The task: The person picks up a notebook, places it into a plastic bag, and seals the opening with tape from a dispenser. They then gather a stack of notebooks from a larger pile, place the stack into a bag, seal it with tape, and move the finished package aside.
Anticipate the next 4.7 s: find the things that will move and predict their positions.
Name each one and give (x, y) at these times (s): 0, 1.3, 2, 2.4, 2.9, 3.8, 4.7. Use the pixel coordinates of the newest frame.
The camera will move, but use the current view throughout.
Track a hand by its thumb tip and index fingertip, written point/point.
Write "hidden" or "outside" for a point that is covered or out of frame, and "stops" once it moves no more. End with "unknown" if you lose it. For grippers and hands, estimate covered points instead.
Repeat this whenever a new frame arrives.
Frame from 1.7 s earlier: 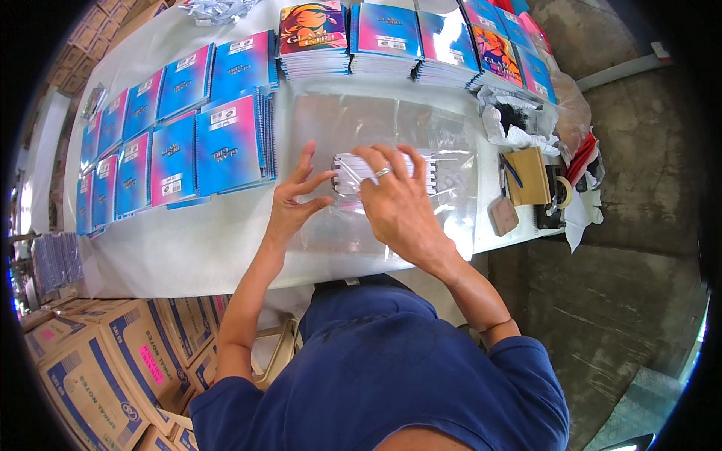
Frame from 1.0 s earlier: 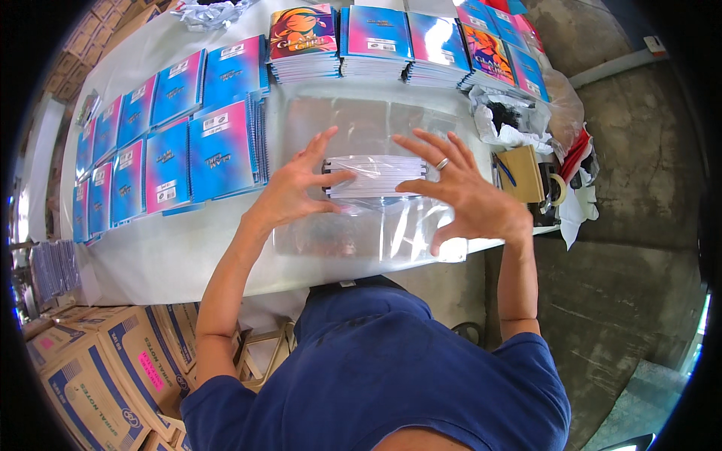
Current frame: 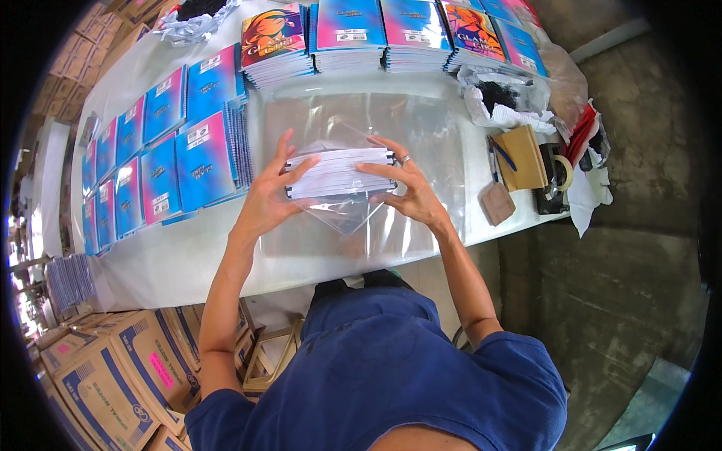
plastic-wrapped notebook bundle: (341, 175) (341, 172) (345, 171) (345, 174) (342, 183) (363, 178) (342, 180)
left hand: (312, 207)/(316, 162) (311, 188)/(319, 168) (319, 160)/(325, 141) (318, 162)/(326, 153) (310, 192)/(338, 159) (334, 195)/(353, 141) (309, 204)/(325, 141)
right hand: (373, 208)/(362, 171) (366, 183)/(366, 171) (363, 160)/(363, 148) (368, 159)/(363, 151) (377, 170)/(352, 160) (345, 203)/(338, 205) (563, 217)/(560, 216)

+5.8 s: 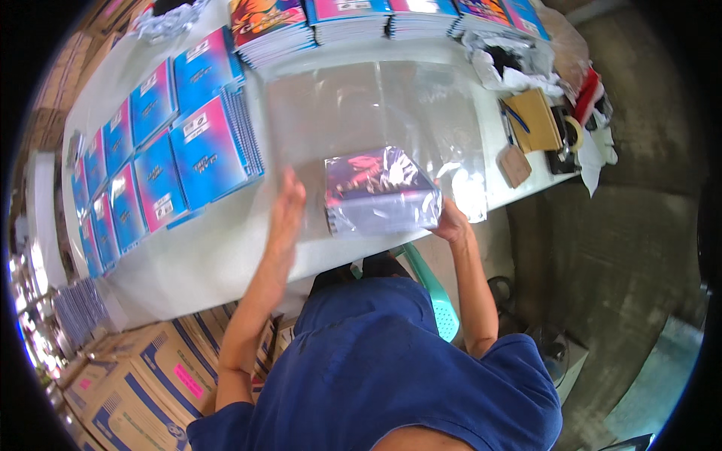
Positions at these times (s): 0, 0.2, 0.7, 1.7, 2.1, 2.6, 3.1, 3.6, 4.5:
plastic-wrapped notebook bundle: (380, 192) (378, 211) (194, 214) (60, 336) (62, 330) stops
blue-pink spiral notebook: (90, 245) (90, 245) (90, 245) (90, 245) (89, 260) (152, 287) (134, 308) (134, 308) hidden
blue-pink spiral notebook: (105, 230) (105, 230) (105, 230) (105, 230) (105, 230) (105, 230) (103, 258) (111, 312) (156, 296)
blue-pink spiral notebook: (126, 207) (126, 207) (126, 207) (126, 207) (126, 207) (126, 207) (129, 206) (165, 286) (181, 264)
blue-pink spiral notebook: (159, 182) (159, 182) (159, 182) (159, 182) (159, 182) (159, 182) (159, 182) (159, 182) (135, 221)
left hand: (324, 195)/(334, 179) (325, 225)/(358, 222) (177, 344)/(156, 351) (139, 397)/(128, 399) (153, 384)/(147, 378) (122, 263)/(103, 248) (118, 270)/(104, 263) (115, 321)/(101, 320) (186, 291)/(173, 282)
right hand: (431, 178)/(402, 191) (407, 196)/(397, 195) (208, 200)/(207, 194) (57, 336)/(67, 324) (107, 272)/(103, 265) (201, 295)/(187, 285) (146, 232)/(135, 222) (167, 277)/(164, 290) (177, 217)/(156, 216)

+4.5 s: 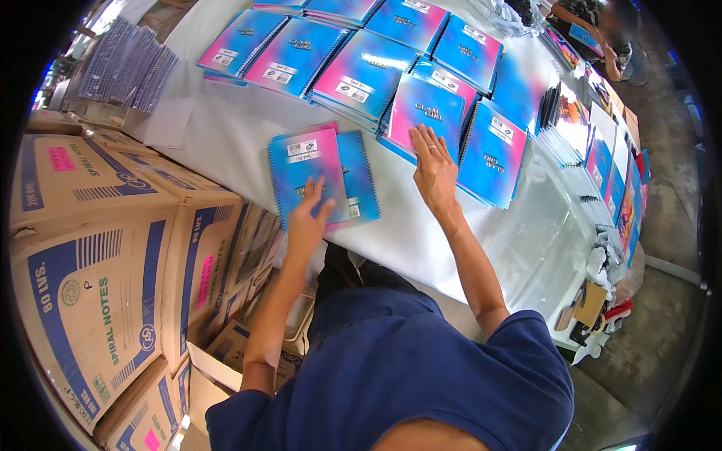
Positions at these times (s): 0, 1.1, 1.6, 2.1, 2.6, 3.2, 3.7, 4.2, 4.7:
blue-pink spiral notebook: (425, 116) (435, 181) (435, 181) (435, 181) hidden hidden hidden hidden hidden
blue-pink spiral notebook: (492, 153) (469, 157) (320, 198) (321, 189) (294, 179) hidden hidden hidden hidden
blue-pink spiral notebook: (517, 96) (517, 96) (513, 89) (530, 101) (365, 172) (340, 185) (340, 185) hidden hidden
blue-pink spiral notebook with orange front: (467, 53) (467, 53) (467, 53) (467, 53) (467, 53) (474, 51) (497, 36) (525, 15) (534, 72)
blue-pink spiral notebook: (407, 20) (407, 20) (407, 20) (407, 20) (407, 20) (405, 18) (414, 3) (328, 175) (329, 165)
blue-pink spiral notebook with purple front: hidden hidden hidden hidden hidden hidden (430, 21) (438, 27) (445, 33)
left hand: (333, 204)/(320, 179) (453, 152)/(443, 135) (292, 194)/(287, 172) (308, 190)/(294, 168) (273, 170)/(285, 160) (422, 61)/(423, 28) (392, 20)/(387, 4) (356, 234)/(351, 207) (370, 166)/(377, 125)
right hand: (425, 154)/(414, 129) (516, 168)/(508, 178) (514, 110)/(492, 84) (526, 89)/(515, 76) (401, 143)/(407, 142) (482, 70)/(500, 80) (522, 48)/(525, 44) (560, 7)/outside (569, 86)/(566, 82)

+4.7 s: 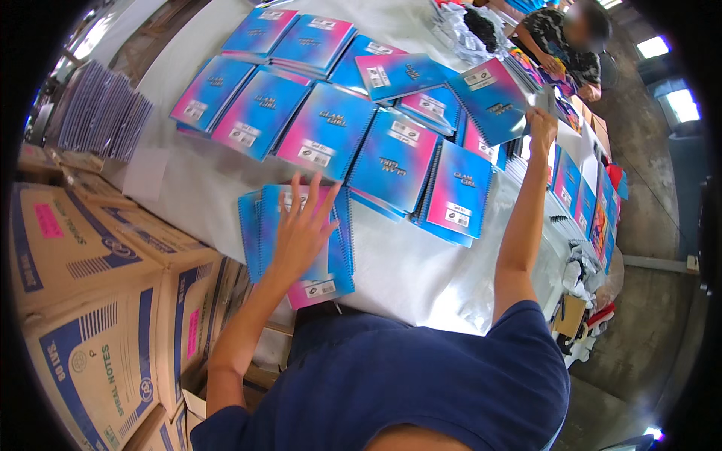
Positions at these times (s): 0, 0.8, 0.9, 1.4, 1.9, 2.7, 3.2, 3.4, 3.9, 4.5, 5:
blue-pink spiral notebook with orange front: (493, 101) (479, 115) (482, 113) (476, 109) (468, 117) (445, 77) (469, 82) (474, 85) (437, 68) (478, 93) (356, 258)
blue-pink spiral notebook: (296, 229) (320, 206) (320, 206) (320, 206) (320, 206) (320, 206) (320, 206) (320, 206) (320, 206) (320, 206) hidden
blue-pink spiral notebook with purple front: (402, 74) (431, 75) (432, 77) (406, 94) (412, 79) (406, 123) (398, 96) (400, 98) (412, 125) (365, 72) (287, 236)
left hand: (335, 222)/(338, 184) (425, 75)/(425, 55) (428, 73)/(424, 55) (431, 72)/(416, 80) (420, 74)/(415, 66) (414, 68)/(413, 74) (414, 69)/(413, 77) (414, 73)/(406, 82) (433, 80)/(432, 83) (400, 73)/(379, 62) (264, 173)/(268, 153)
right hand: (528, 110)/(526, 106) (499, 140)/(494, 134) (499, 137)/(495, 130) (495, 132)/(492, 124) (481, 144)/(476, 135) (483, 131)/(484, 122) (494, 120)/(499, 125) (487, 130)/(498, 133) (459, 119)/(462, 125) (496, 123)/(510, 111) (344, 222)/(328, 235)

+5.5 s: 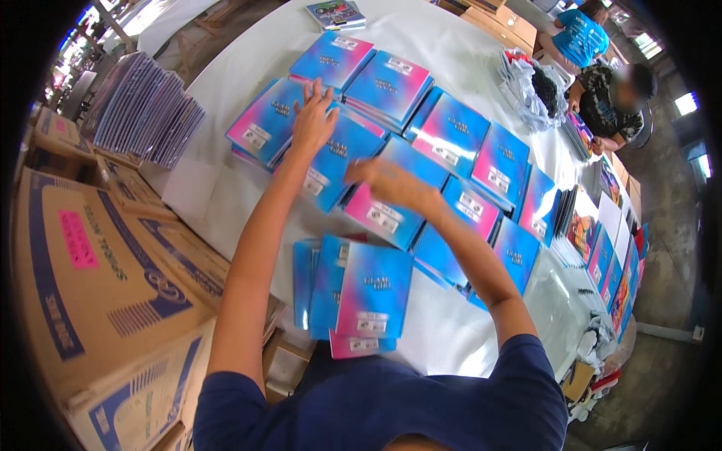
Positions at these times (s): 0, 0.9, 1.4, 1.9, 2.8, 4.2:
blue-pink spiral notebook: (332, 60) (288, 54) (354, 300) (365, 310) hidden hidden
blue-pink spiral notebook: (388, 87) (385, 94) (384, 91) (380, 65) (359, 289) (440, 353)
stack of spiral notebooks: hidden hidden hidden hidden (350, 299) (438, 328)
left hand: (337, 111)/(329, 89) (262, 55)/(250, 41) (320, 323)/(312, 304) (329, 303)/(299, 278) (327, 305)/(309, 265) (422, 355)/(404, 297)
right hand: (366, 185)/(346, 185) (392, 102)/(357, 76) (388, 95)/(357, 72) (400, 67)/(394, 52) (372, 283)/(373, 278) (437, 359)/(464, 317)

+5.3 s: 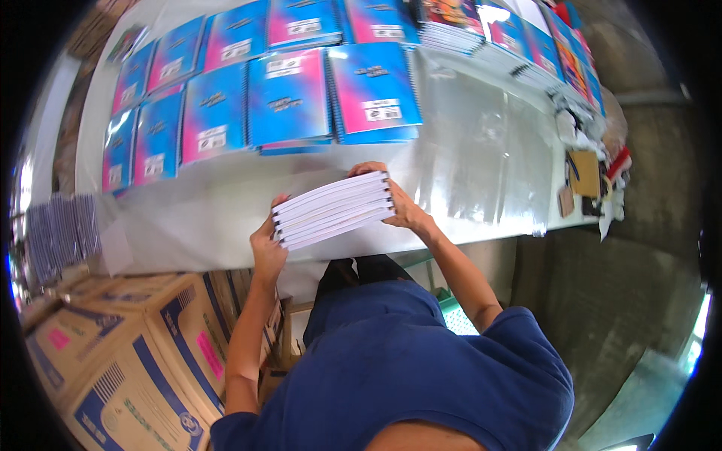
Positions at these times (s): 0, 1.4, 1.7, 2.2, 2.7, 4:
blue-pink spiral notebook: (337, 229) (497, 148) stops
stack of spiral notebooks: (333, 210) (497, 149) stops
clear plastic bag: (479, 152) (479, 152) (479, 152) (542, 185) (548, 184) (535, 175)
left hand: (293, 225)/(281, 198) (482, 139)/(474, 128) (486, 139)/(480, 128) (481, 135)/(469, 127) (478, 135)/(467, 126) (494, 139)/(472, 107)
right hand: (362, 210)/(357, 169) (527, 169)/(531, 171) (536, 197)/(547, 204) (537, 200)/(546, 205) (544, 199)/(548, 199) (526, 199)/(524, 185)

